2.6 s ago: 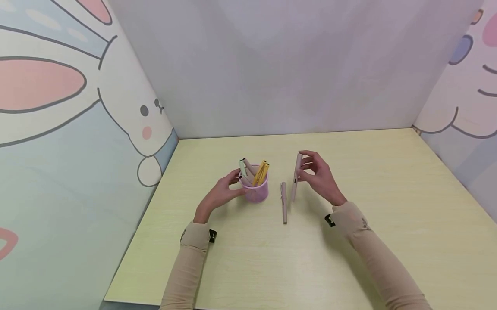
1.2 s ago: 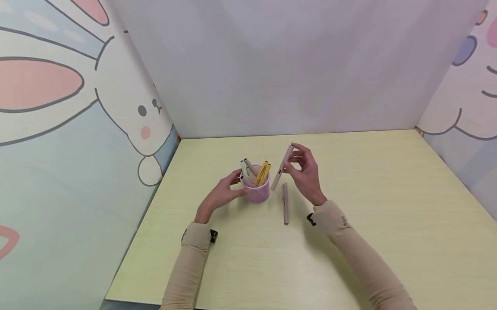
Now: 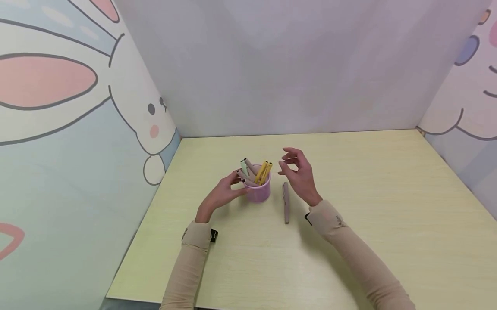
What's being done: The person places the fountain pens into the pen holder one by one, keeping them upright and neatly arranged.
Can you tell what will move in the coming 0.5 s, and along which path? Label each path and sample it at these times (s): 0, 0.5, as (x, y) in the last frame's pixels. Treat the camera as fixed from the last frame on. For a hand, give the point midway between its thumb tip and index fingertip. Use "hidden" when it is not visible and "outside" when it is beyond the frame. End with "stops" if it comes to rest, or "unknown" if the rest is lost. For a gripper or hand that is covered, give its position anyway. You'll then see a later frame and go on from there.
right hand: (283, 157) (292, 172)

